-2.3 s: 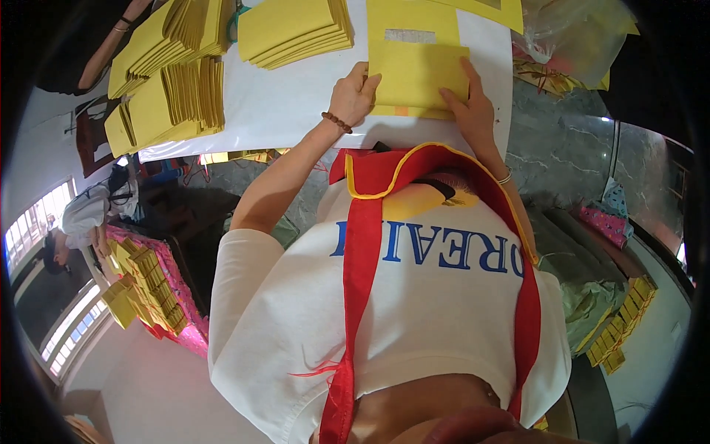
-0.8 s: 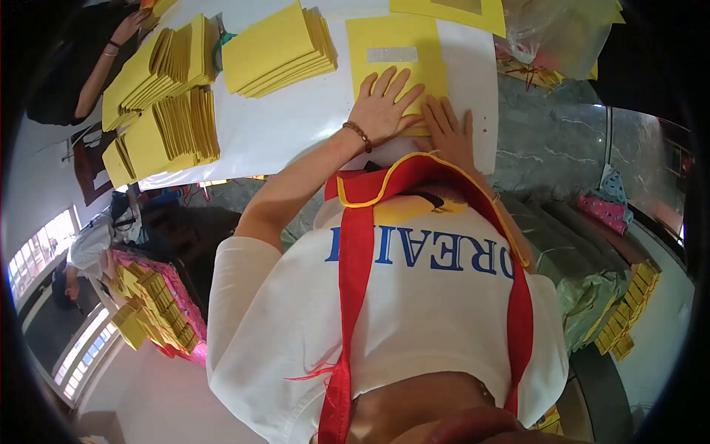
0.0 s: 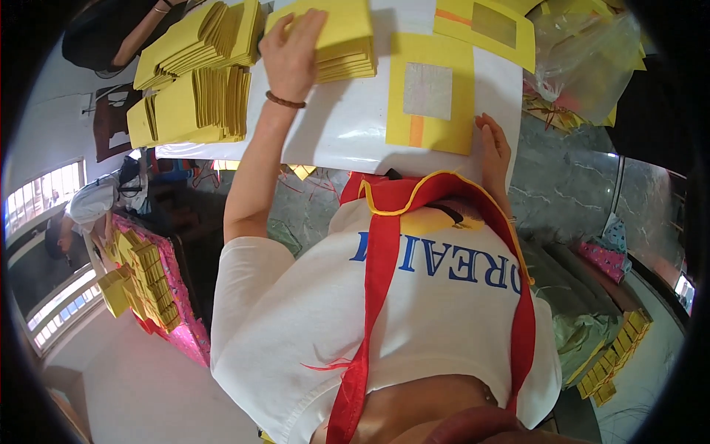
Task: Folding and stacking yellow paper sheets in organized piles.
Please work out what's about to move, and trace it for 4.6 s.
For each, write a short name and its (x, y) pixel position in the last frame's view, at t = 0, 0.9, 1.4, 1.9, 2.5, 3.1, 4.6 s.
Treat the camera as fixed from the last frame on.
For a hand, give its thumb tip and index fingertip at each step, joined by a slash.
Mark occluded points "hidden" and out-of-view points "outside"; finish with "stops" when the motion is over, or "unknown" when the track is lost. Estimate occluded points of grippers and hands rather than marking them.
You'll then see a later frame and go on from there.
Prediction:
yellow paper sheet with silver foil: (322, 22) (320, 43) (315, 46) stops
yellow paper sheet with silver foil: (430, 92) (430, 92) (430, 92) (433, 94) (432, 91) (432, 91) (426, 111)
left hand: (306, 42)/(322, 14) (324, 79)/(324, 41) (365, 98)/(368, 62) (401, 133)/(402, 126) (400, 121)/(393, 121) (384, 113)/(402, 97) (391, 107)/(379, 92)
right hand: (491, 127)/(485, 114) (472, 125)/(475, 113) (460, 132)/(462, 117) (477, 121)/(465, 119) (481, 121)/(467, 118) (467, 132)/(469, 118) (449, 117)/(458, 101)

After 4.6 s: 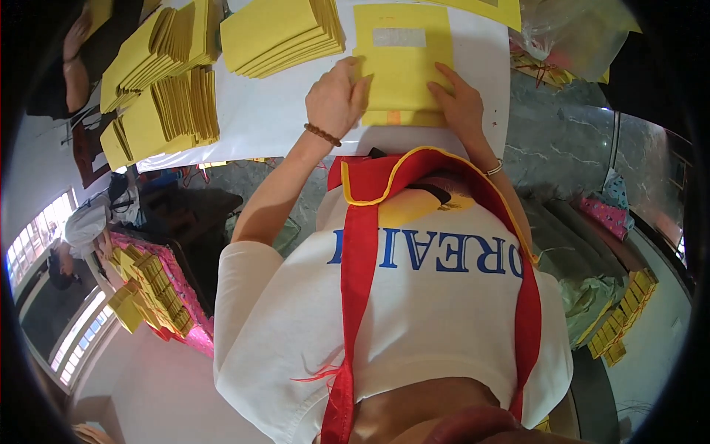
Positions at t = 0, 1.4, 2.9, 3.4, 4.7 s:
yellow paper sheet with silver foil: (404, 80) (270, 14) (256, 26) (263, 31) hidden
left hand: (364, 82)/(350, 67) (268, 27)/outside (259, 43)/(258, 17) (273, 52)/(272, 23) (264, 36)/(276, 44)
right hand: (430, 85)/(438, 66) (477, 84)/(465, 67) (332, 50)/(323, 39) (330, 47)/(326, 35) (312, 33)/(325, 6)

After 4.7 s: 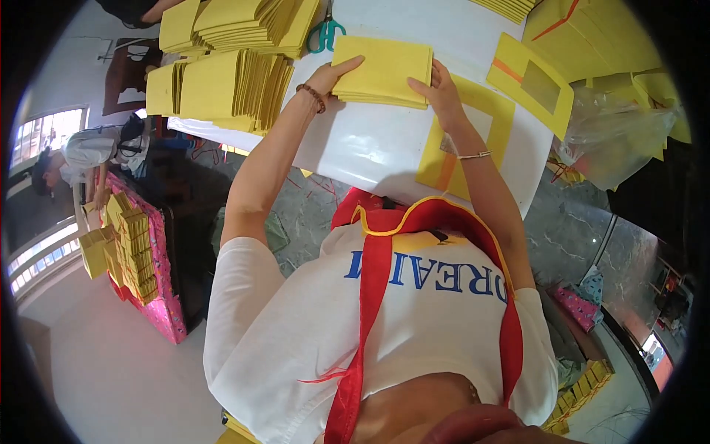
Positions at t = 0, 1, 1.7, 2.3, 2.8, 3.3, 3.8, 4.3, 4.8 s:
stack of folded yellow papers: (382, 72) (383, 90) (374, 71) (372, 65) (373, 59) (409, 64) (446, 79) (435, 83) (423, 84)
left hand: (362, 60)/(364, 71) (363, 124)/(353, 78) (296, 104)/(288, 67) (369, 98)/(300, 55) (381, 83)/(325, 43) (409, 78)/(349, 53) (417, 66)/(396, 25) (416, 67)/(391, 33) (420, 66)/(381, 40)
right hand: (407, 81)/(422, 59) (402, 126)/(432, 68) (412, 104)/(412, 87) (395, 102)/(403, 35) (393, 80)/(398, 46) (448, 87)/(427, 78) (457, 92)/(432, 78) (452, 96)/(430, 79) (451, 99)/(424, 82)

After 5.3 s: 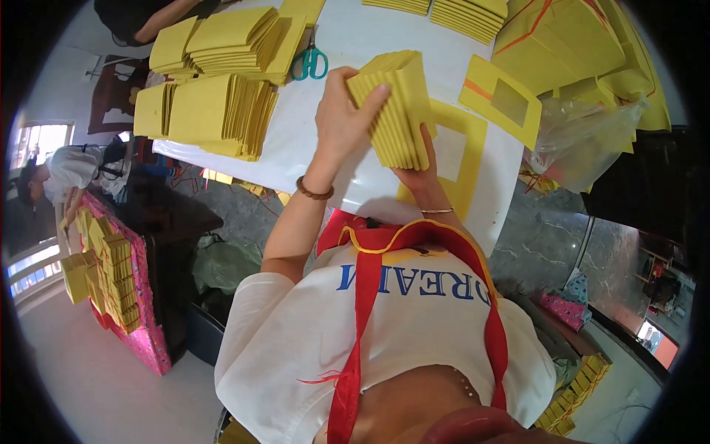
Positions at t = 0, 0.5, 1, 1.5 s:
stack of folded yellow papers: (395, 108) (402, 68) (438, 38) (434, 37)
left hand: (384, 88)/(357, 76) (367, 66)/(353, 60) (412, 31)/(411, 37) (405, 30)/(412, 37)
right hand: (425, 123)/(399, 112) (423, 71)/(430, 60) (486, 35)/(467, 37) (467, 75)/(470, 65)

